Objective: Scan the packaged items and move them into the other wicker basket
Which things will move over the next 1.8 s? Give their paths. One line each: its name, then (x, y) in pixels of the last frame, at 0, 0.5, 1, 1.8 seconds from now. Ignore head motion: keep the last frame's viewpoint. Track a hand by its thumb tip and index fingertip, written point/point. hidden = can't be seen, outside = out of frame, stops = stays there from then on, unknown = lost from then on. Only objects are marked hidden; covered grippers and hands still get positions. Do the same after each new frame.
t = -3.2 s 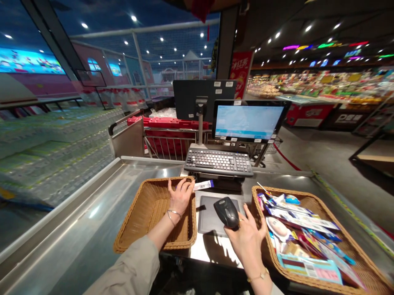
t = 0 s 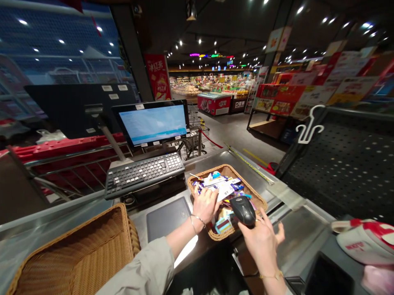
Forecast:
black handheld barcode scanner: (243, 211) (249, 213) (233, 208) (174, 214)
white and purple stick packet: (224, 193) (234, 196) (223, 189) (223, 189)
left hand: (221, 201)/(219, 191) (230, 200)/(228, 197) (213, 198)/(213, 191) (135, 244)/(137, 230)
right hand: (241, 217)/(244, 217) (247, 219)/(250, 221) (232, 215)/(235, 214) (176, 225)/(177, 222)

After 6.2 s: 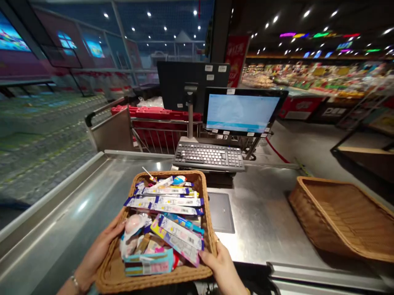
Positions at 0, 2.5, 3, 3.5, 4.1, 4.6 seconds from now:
empty wicker basket: (345, 217) (296, 232) (292, 232) (307, 245) stops
wicker basket of packaged snacks: (161, 229) hidden (145, 214) (140, 218) stops
right hand: (204, 252)/(203, 227) (260, 240)/(276, 230) (250, 235)/(255, 241) (223, 243)/(222, 240) (237, 171)/(257, 184) (225, 172)/(231, 180)

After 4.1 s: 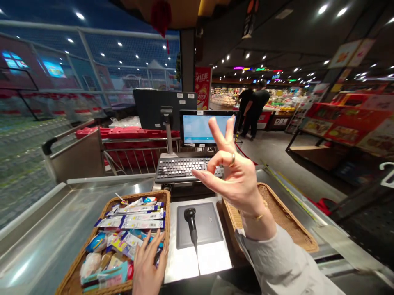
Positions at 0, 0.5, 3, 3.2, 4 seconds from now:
white and purple stick packet: (143, 223) (143, 223) (152, 213) (157, 211) (160, 211)
left hand: (163, 251)/(163, 235) (159, 254)/(159, 238) (145, 216)/(147, 210) (150, 215)/(151, 209) (153, 216)/(155, 209)
right hand: (199, 171)/(214, 179) (196, 175)/(203, 182) unknown

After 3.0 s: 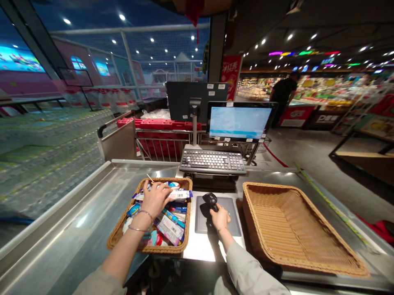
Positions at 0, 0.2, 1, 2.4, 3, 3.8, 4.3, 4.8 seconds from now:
black handheld barcode scanner: hidden (211, 207) (214, 213) (227, 202) (227, 202) (230, 205) (249, 209) (278, 215)
white and purple stick packet: (177, 195) (181, 194) (185, 195) (207, 183) (208, 184) (210, 184) (220, 182) (237, 184)
left hand: (171, 196)/(173, 192) (175, 196)/(177, 191) (178, 198)/(180, 192) (201, 187)/(202, 182) (202, 188)/(204, 183) (205, 188)/(206, 183) (213, 187)/(214, 181) (231, 187)/(232, 182)

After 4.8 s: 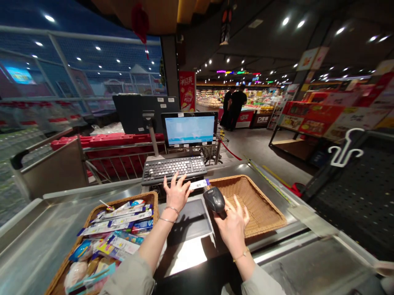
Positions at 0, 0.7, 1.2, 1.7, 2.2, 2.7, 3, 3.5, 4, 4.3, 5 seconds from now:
black handheld barcode scanner: (215, 201) (244, 199) (254, 202) (239, 198) (210, 197) (185, 202) (178, 204) (170, 205) stops
white and purple stick packet: (197, 185) (222, 194) (233, 201) (227, 216) stops
white and purple stick packet: (122, 213) (122, 213) (122, 213) (122, 213) (122, 213) (122, 213) (122, 213) (122, 213) (130, 213) (129, 213) (138, 204)
left hand: (191, 189)/(191, 184) (215, 190)/(218, 188) (225, 193)/(230, 188) (213, 194)/(216, 186) (187, 200)/(187, 190) (148, 212)/(149, 202) (129, 215)/(131, 206) (124, 214)/(124, 211) (123, 217)/(125, 214) (123, 217)/(120, 217) (131, 207)/(130, 206)
right hand: (217, 211)/(218, 204) (245, 210)/(246, 205) (255, 211)/(256, 209) (238, 205)/(240, 206) (209, 206)/(212, 203) (186, 211)/(189, 208) (180, 212)/(181, 207) (174, 213)/(174, 211) stops

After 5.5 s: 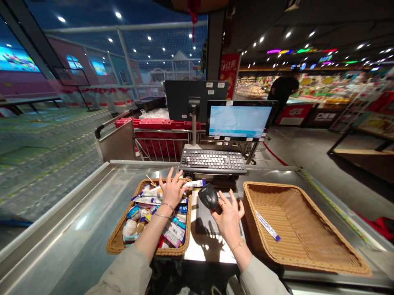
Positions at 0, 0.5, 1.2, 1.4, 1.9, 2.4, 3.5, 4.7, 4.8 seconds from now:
black handheld barcode scanner: (209, 197) (212, 198) (213, 199) (216, 199) (227, 199) (242, 201) (297, 219) (251, 202) (244, 200)
white and purple stick packet: (193, 184) (199, 183) (200, 183) (201, 183) (210, 183) (227, 183) (275, 203) hidden hidden
left hand: (187, 186)/(186, 185) (193, 186)/(191, 184) (194, 185)/(193, 184) (195, 186)/(194, 184) (202, 184)/(201, 183) (217, 185)/(216, 182) (257, 196)/(259, 194) (224, 191)/(225, 181) (217, 192)/(219, 182)
right hand: (216, 209)/(214, 202) (219, 208)/(216, 202) (220, 211)/(216, 204) (224, 210)/(220, 200) (233, 211)/(232, 199) (247, 214)/(248, 203) (301, 232)/(303, 226) (256, 215)/(256, 206) (250, 213)/(249, 204)

